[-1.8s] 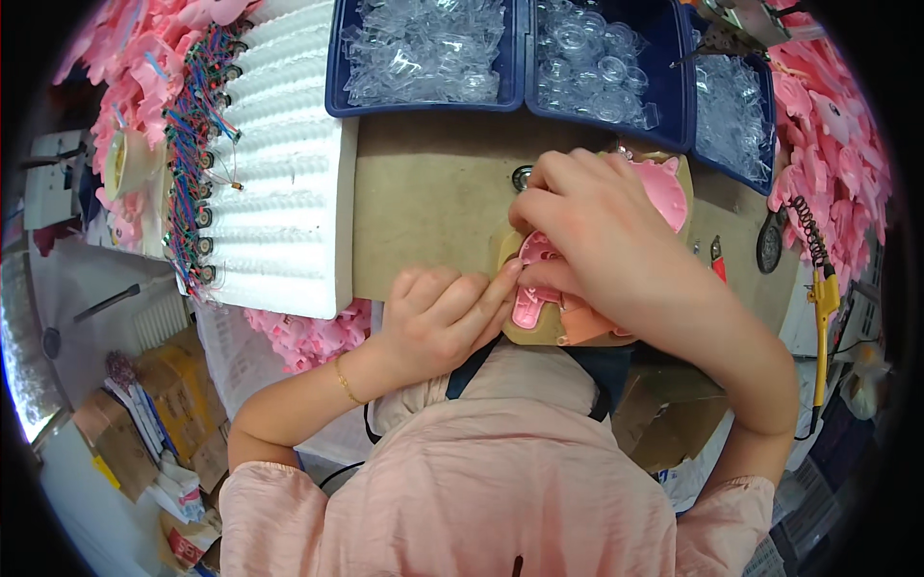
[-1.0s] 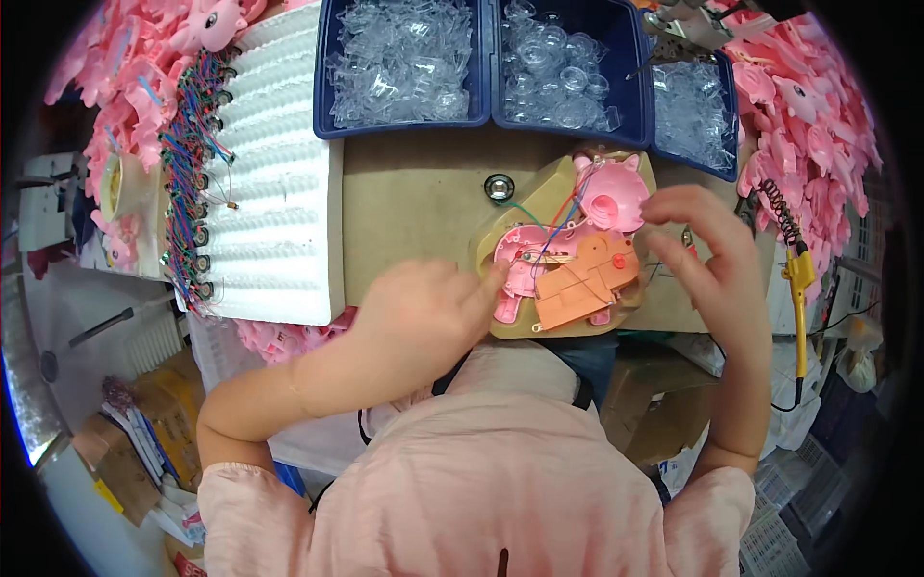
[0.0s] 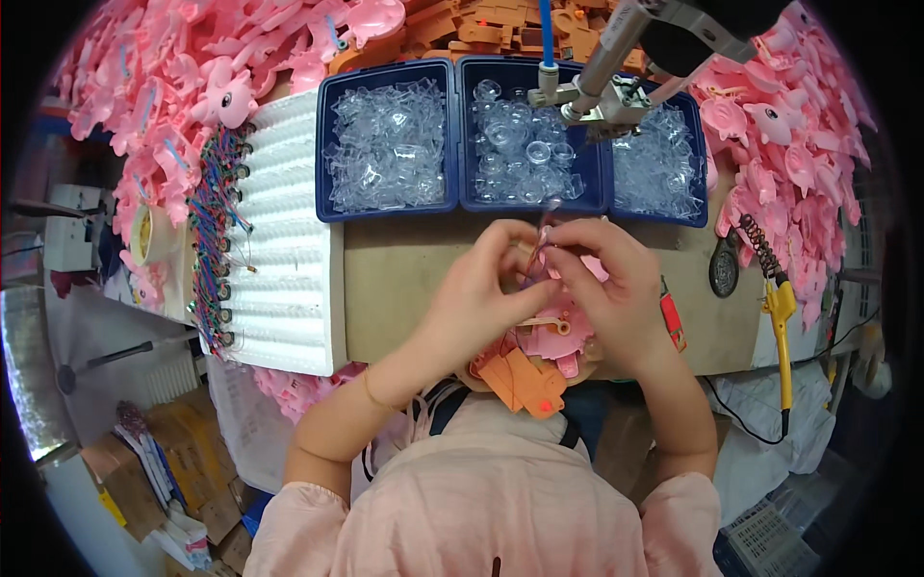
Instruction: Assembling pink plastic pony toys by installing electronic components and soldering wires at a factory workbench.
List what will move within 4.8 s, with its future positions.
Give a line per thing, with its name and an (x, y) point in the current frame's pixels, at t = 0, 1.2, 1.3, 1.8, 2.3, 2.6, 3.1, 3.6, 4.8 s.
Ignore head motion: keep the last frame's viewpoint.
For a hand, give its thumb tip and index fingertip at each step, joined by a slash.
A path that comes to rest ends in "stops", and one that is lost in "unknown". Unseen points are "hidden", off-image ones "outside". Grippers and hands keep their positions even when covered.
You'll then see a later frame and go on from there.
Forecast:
colored wire harness: (537, 252) (529, 299) (534, 279) (524, 281) (524, 283) (537, 283) (531, 300) (526, 297) (539, 278)
left hand: (550, 276)/(546, 256) (537, 240)/(543, 237) (553, 247)/(560, 244) (532, 252)/(534, 249) (529, 252)/(528, 247) (545, 267)/(544, 259) (522, 293)/(519, 257) (527, 307)/(531, 280) (528, 292)/(527, 272)
right hand: (555, 254)/(555, 237) (597, 294)/(599, 274) (584, 269)/(589, 255) (568, 292)/(569, 278) (563, 271)/(561, 243) (575, 273)/(578, 242) (597, 342)/(597, 327) (567, 334)/(564, 326) (548, 325)/(542, 313)

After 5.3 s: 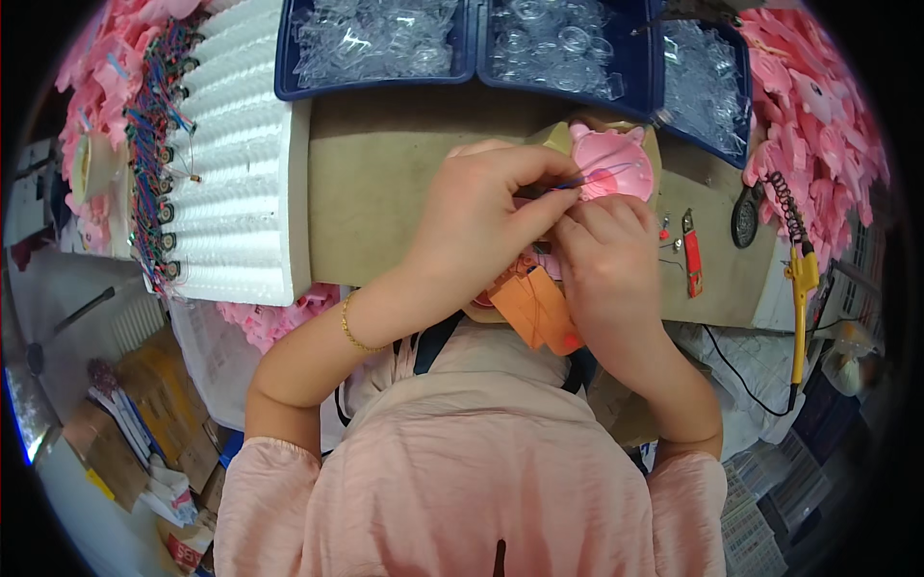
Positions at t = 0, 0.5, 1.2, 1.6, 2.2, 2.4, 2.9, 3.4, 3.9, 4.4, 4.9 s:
orange plastic gearbox module: (537, 307) (560, 308) (547, 254) (551, 252) (580, 244) (572, 250) (556, 248) stops
colored wire harness: (572, 183) (582, 149) (525, 185) (525, 185) (525, 185) (530, 179) (556, 226) (550, 219) (556, 203) (547, 220) (554, 231)
small round black speaker: hidden hidden (478, 158) (478, 158) (478, 158) (478, 158) (478, 158) (539, 142) (600, 186) (584, 186) (595, 183)
left hand: (563, 199)/(560, 176) (577, 177)/(572, 149) (468, 277)/(488, 253) (471, 292)/(496, 260) (540, 268)/(571, 227) (539, 277)/(543, 233) (516, 225)/(532, 196) (526, 235)/(547, 206) (535, 215)/(532, 200) (528, 230)/(535, 211) (529, 260)/(541, 234)
right hand: (563, 239)/(557, 219) (566, 343)/(590, 276) (575, 291)/(567, 220) (578, 296)/(570, 219) (617, 258)/(627, 206) (570, 178)/(590, 158) (623, 250)/(621, 209) (540, 156)/(533, 125) (609, 196)/(607, 175) (594, 188)/(600, 174) (608, 224)/(614, 210)

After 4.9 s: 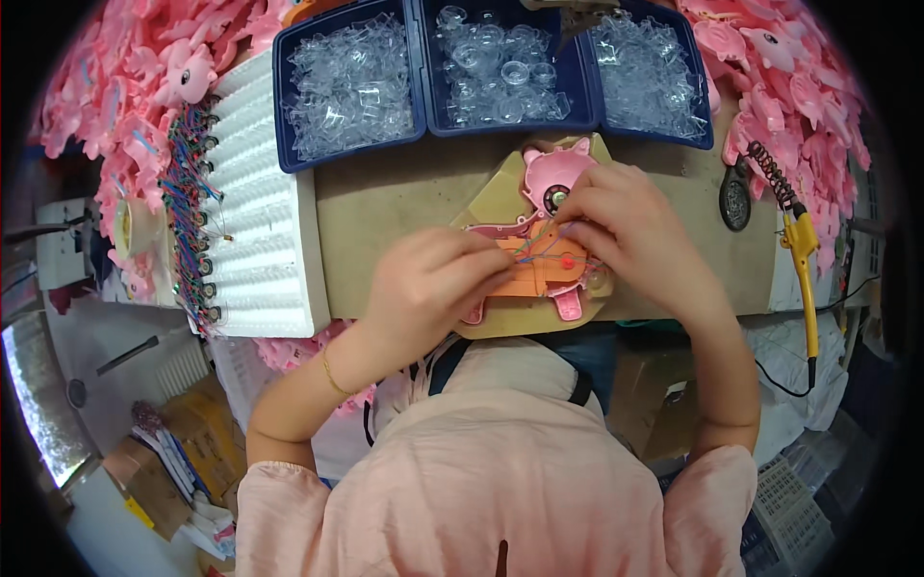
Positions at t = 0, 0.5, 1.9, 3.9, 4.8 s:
colored wire harness: (531, 251) (559, 279) (512, 261) stops
pink pony shell half with blue linkage: hidden hidden hidden outside (334, 216)
left hand: (502, 281)/(506, 256) (531, 291)/(547, 262) (513, 316)/(540, 293) outside (333, 290)/(335, 192)
right hand: (573, 236)/(576, 222) (575, 317)/(587, 300) (595, 260)/(596, 246) (534, 79)/(526, 64) (628, 303)/(628, 274)

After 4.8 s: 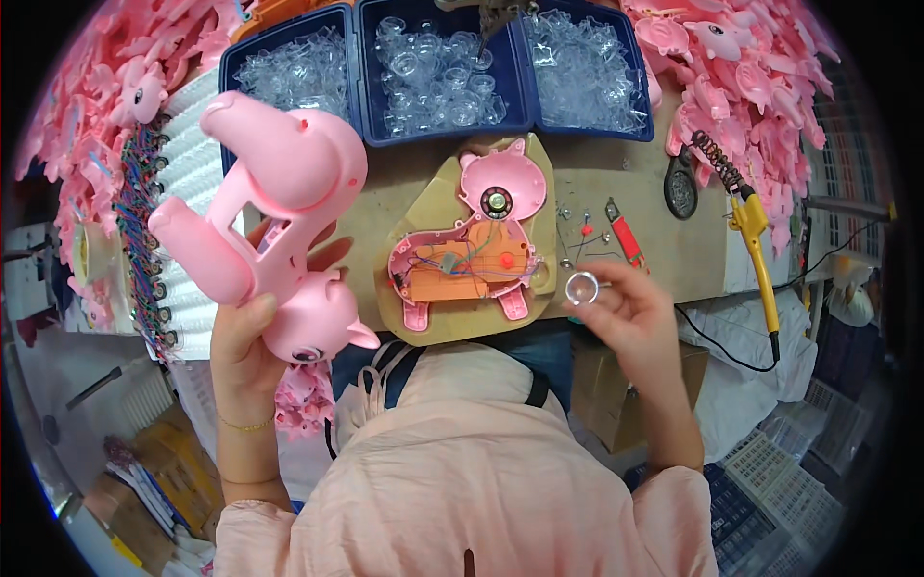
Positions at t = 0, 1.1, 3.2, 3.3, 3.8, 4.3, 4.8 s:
pink pony shell half with blue linkage: (274, 231) (344, 249) (434, 232) (434, 241) (440, 235) (439, 237) (447, 238)
left hand: (274, 303)/(276, 207) (260, 296)/(330, 212) (422, 283)/(403, 235) (426, 293)/(410, 254) (437, 293)/(423, 264) (439, 295)/(427, 261) (444, 303)/(429, 257)
right hand: (576, 296)/(573, 268) (428, 340)/(407, 327) (482, 308)/(479, 294) (485, 297)/(481, 283) (460, 287)/(461, 268) (458, 285)/(468, 275) (463, 282)/(480, 276)

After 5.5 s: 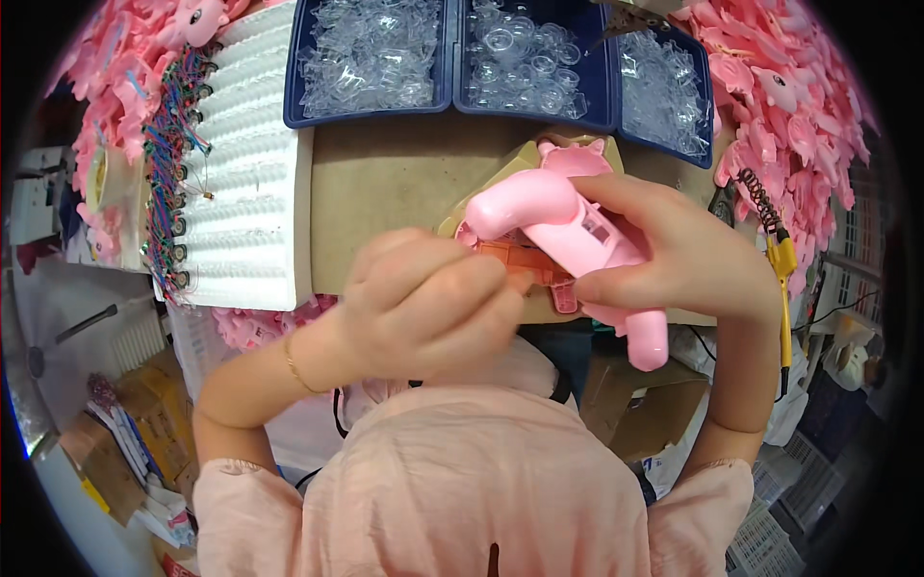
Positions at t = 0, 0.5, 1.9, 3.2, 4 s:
pink pony shell half with blue linkage: (580, 242) (588, 231) (509, 208) (500, 224) (543, 241)
left hand: (504, 291)/(535, 284) (499, 295)/(525, 256) (491, 314)/(539, 274) (487, 330)/(515, 284) (502, 335)/(535, 304)
right hand: (585, 293)/(546, 213) (593, 275)/(545, 215) (606, 269)/(613, 255) (507, 255)/(470, 228) (562, 288)/(531, 203)

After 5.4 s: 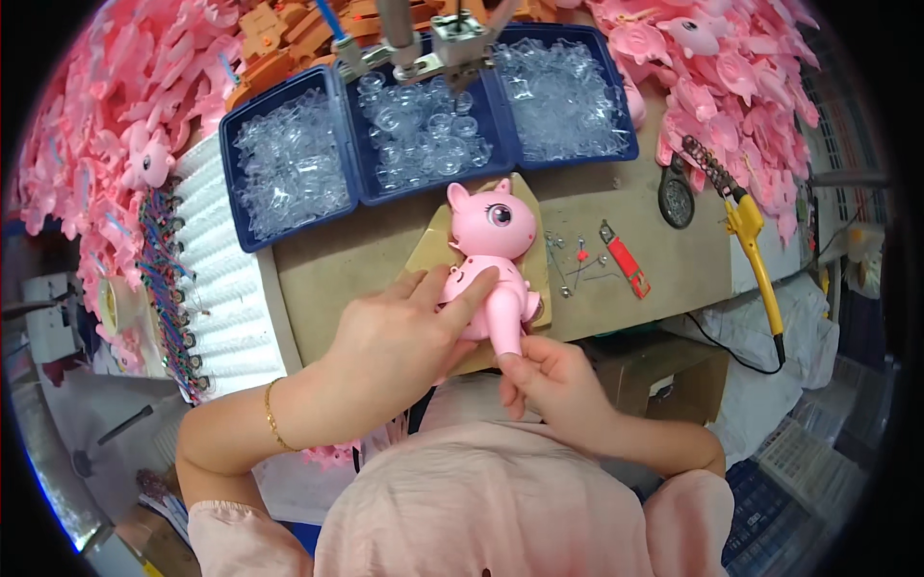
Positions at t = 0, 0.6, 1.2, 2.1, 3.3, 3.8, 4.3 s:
black hanging electric screwdriver: hidden outside outside outside (664, 64) (802, 115) (722, 158)
left hand: (466, 346)/(487, 273) (486, 337)/(497, 279) (495, 341)/(518, 275) (521, 310)/(500, 231) (513, 311)/(495, 231) (482, 289)/(497, 220) (476, 292)/(490, 225)
right hand: (505, 358)/(497, 375) (462, 192)/(473, 191) (417, 211)/(434, 209) unknown

